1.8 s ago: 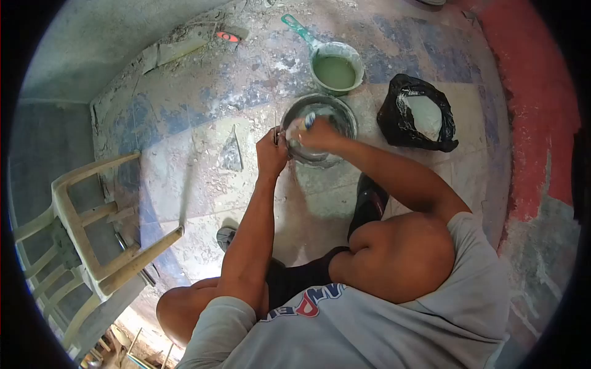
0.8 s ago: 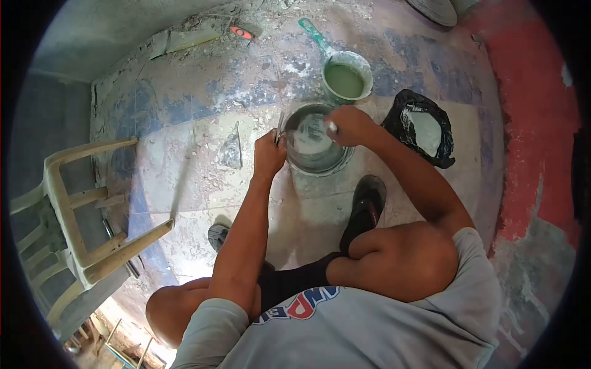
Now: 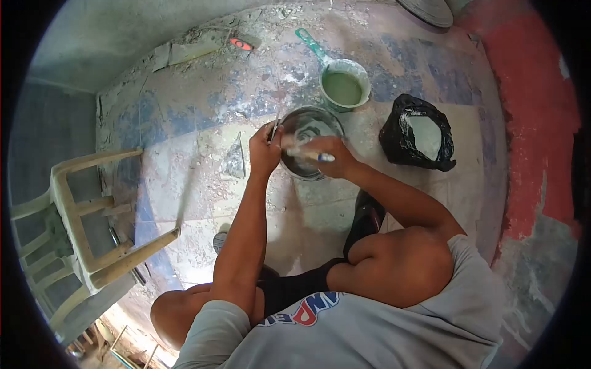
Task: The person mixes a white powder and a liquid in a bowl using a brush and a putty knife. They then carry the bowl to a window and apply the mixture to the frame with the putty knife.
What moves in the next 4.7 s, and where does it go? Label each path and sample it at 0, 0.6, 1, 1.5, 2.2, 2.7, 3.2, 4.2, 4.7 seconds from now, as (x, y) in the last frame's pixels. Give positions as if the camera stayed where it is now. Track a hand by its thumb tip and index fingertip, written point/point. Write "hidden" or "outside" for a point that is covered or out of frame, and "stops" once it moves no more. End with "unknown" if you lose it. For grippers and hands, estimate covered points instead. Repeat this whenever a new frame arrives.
round metal mixing bowl: (312, 142) (309, 143) (307, 141) (310, 140) (295, 128) (299, 115) (282, 116) (304, 135) (313, 135)
paintbrush with blue-tipped handle: (309, 154) (326, 145) (330, 138) (341, 152) (341, 119) (332, 128) (375, 78) (369, 81) (362, 74)
metal putty knife: (273, 132) (273, 124) (282, 119) (289, 119) (248, 115) (254, 112) (236, 114) (252, 120) (260, 120)
green plastic dipper with long handle: (344, 84) (344, 84) (344, 84) (344, 84) (344, 84) (344, 84) (344, 84) (344, 91) (331, 81)
left hand: (281, 128)/(281, 123) (279, 119)/(276, 122) (291, 116)/(278, 123) (293, 122)/(285, 125) (261, 107)/(260, 110) (270, 103)/(268, 103) (249, 103)/(249, 105) (269, 117)/(269, 121) (276, 117)/(280, 122)
right hand: (308, 159)/(304, 150) (332, 152)/(320, 146) (339, 143)/(325, 136) (336, 159)/(337, 153) (361, 119)/(351, 117) (335, 130)/(334, 127) (379, 78)/(378, 80) (359, 82)/(357, 70) (354, 72)/(350, 51)

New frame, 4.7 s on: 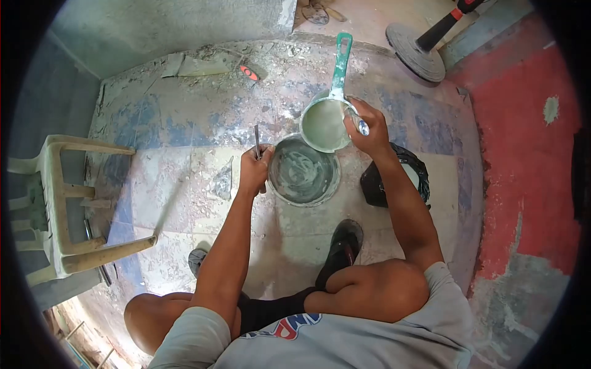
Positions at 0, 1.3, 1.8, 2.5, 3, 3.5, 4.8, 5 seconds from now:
round metal mixing bowl: (303, 170) (302, 162) (281, 169) (278, 168) (278, 170) (283, 171) (288, 173) (288, 174)
paintbrush with blue-tipped handle: (356, 121) (366, 110) (355, 123) (357, 128) (296, 167) (295, 193) (298, 195) (305, 182)
metal putty knife: (258, 148) (258, 130) (251, 145) (250, 140) (253, 141) (254, 146) (264, 150) (266, 151)
green plastic dipper with long handle: (328, 123) (334, 107) (329, 121) (331, 137) stops
left hand: (272, 148)/(274, 153) (274, 135)/(273, 139) (263, 145)/(259, 146) (260, 145)/(256, 145) (262, 147)/(257, 143) (263, 150)/(261, 146) (275, 149)/(271, 148) (277, 150)/(272, 148)
right hand: (349, 117)/(349, 99) (357, 104)/(359, 84) (345, 123)/(350, 119) (351, 136)/(356, 129) (303, 179)/(296, 165) (298, 199)/(298, 195) (311, 204)/(299, 193) (314, 193)/(304, 180)

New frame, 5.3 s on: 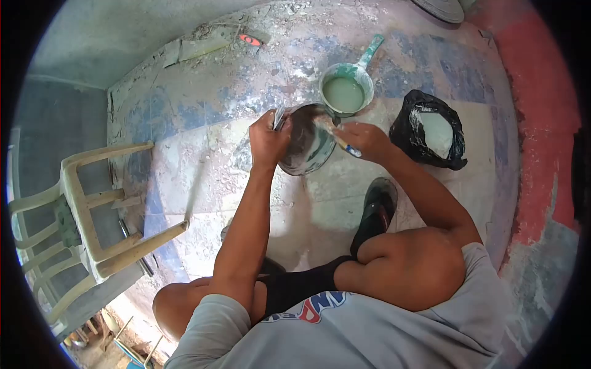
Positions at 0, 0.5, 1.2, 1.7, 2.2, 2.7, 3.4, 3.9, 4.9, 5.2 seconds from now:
round metal mixing bowl: (306, 139) (288, 112) (359, 53) (381, 48) (398, 46) (392, 53) (388, 55) (292, 63) (292, 146) (293, 147)
paintbrush with blue-tipped handle: (338, 137) (329, 126) (359, 119) (397, 74) (406, 67) (401, 83) (398, 70) (403, 83) (370, 81) (356, 79)
metal putty knife: (278, 118) (246, 97) (306, 47) (327, 56) (349, 65) (342, 65) (336, 68) (209, 73) (248, 141) (248, 139)
green plastic dipper with long handle: (346, 89) (346, 89) (346, 89) (346, 89) (346, 89) (346, 89) (346, 89) (346, 89) (342, 86) (324, 83)
left hand: (287, 120)/(284, 116) (263, 100)/(260, 93) (322, 47)/(325, 33) (348, 49)/(349, 40) (366, 50)/(368, 44) (356, 50)/(361, 45) (351, 54)/(352, 49) (242, 66)/(232, 66) (257, 135)/(259, 143) (258, 135)/(262, 145)
right hand: (346, 144)/(336, 133) (339, 145)/(336, 128) (365, 121)/(345, 114) (395, 86)/(395, 70) (401, 77)/(399, 63) (401, 97)/(398, 81) (396, 80)/(395, 67) (407, 83)/(407, 83) (355, 79)/(358, 69) (344, 73)/(345, 59)

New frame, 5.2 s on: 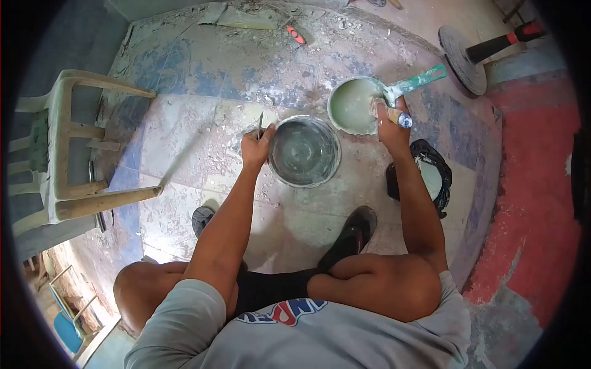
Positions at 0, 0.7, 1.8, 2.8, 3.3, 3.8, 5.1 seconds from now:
round metal mixing bowl: (304, 151) (302, 152) (301, 153) (319, 156) (368, 175) (380, 181) (380, 181)
paintbrush with blue-tipped handle: (392, 113) (374, 124) (381, 115) (386, 117) (393, 110) stops
metal putty knife: (260, 127) (261, 127) (261, 127) (266, 135) (324, 144) (308, 124) (443, 201)
green plastic dipper with long handle: (359, 105) (337, 104) (337, 92) (370, 106) stops
left hand: (272, 127)/(270, 138) (273, 127)/(270, 143) (274, 128)/(271, 141) (284, 145)/(280, 138) (339, 159)/(334, 153) (342, 132)/(329, 134) (403, 168)/(400, 162)
right hand: (382, 104)/(386, 92) (363, 105)/(371, 92) (364, 91)/(375, 79) (381, 107)/(380, 114) (430, 200)/(430, 203) (416, 252)/(420, 254) (450, 220)/(453, 213)

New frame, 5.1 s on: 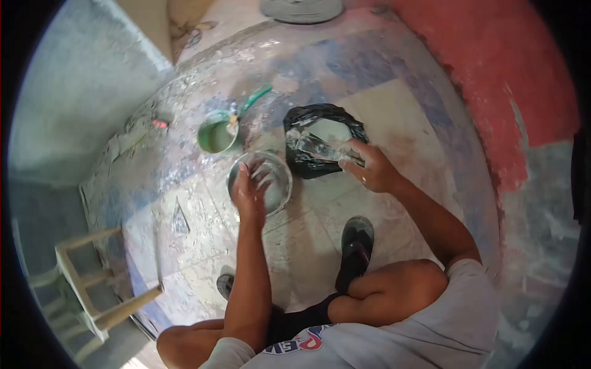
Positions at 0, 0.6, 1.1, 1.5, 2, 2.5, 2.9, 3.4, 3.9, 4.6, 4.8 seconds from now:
metal putty knife: (325, 150) (284, 216) (271, 208) (352, 129) (352, 126) (351, 144) (353, 131) (344, 158) stops
left hand: (239, 166)/(254, 157) (178, 192)/(202, 144) (189, 190)/(223, 141) (179, 187)/(188, 180) (248, 203)/(244, 201) (237, 202)/(237, 192) (225, 190)/(233, 188) (237, 191)/(242, 186) stops
right hand: (344, 163)/(345, 152) (323, 217)/(319, 204) (307, 219)/(291, 215) (364, 142)/(361, 130) (365, 131)/(363, 125) (359, 147)/(359, 141) (366, 132)/(368, 125) (349, 139)/(344, 136) (341, 145)/(342, 145) (332, 135)/(331, 127) (329, 133)/(328, 124)

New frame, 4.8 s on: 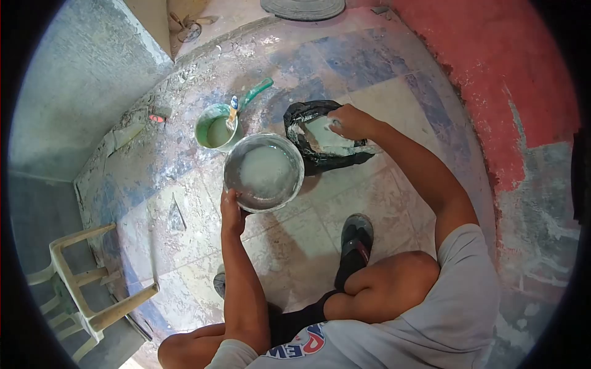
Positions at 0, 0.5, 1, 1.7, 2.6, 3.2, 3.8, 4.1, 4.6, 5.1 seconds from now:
round metal mixing bowl: (263, 173) (259, 173) (265, 170) (269, 172) (269, 171) (268, 171) (261, 171) (256, 170) (269, 168) (279, 164)
metal putty knife: (356, 149) (356, 149) (356, 149) (356, 149) (356, 149) (356, 149) (356, 149) (356, 149) (357, 153) (356, 134)
left hand: (235, 191)/(238, 182) (230, 192)/(234, 184) (230, 188)/(236, 187) (235, 191)/(238, 184) (236, 188)/(240, 181) (236, 188)/(238, 180) (230, 188)/(234, 182) (226, 186)/(230, 184) (236, 185)/(239, 180) (246, 181)/(250, 173)
right hand: (331, 129)/(330, 120) (344, 110)/(341, 101) (330, 135)/(323, 129) (311, 142)/(301, 136) (340, 137)/(337, 138) (333, 120)/(320, 113) (374, 86)/(372, 64) (382, 125)/(381, 111) (366, 156)/(360, 144) (373, 136)/(371, 125)

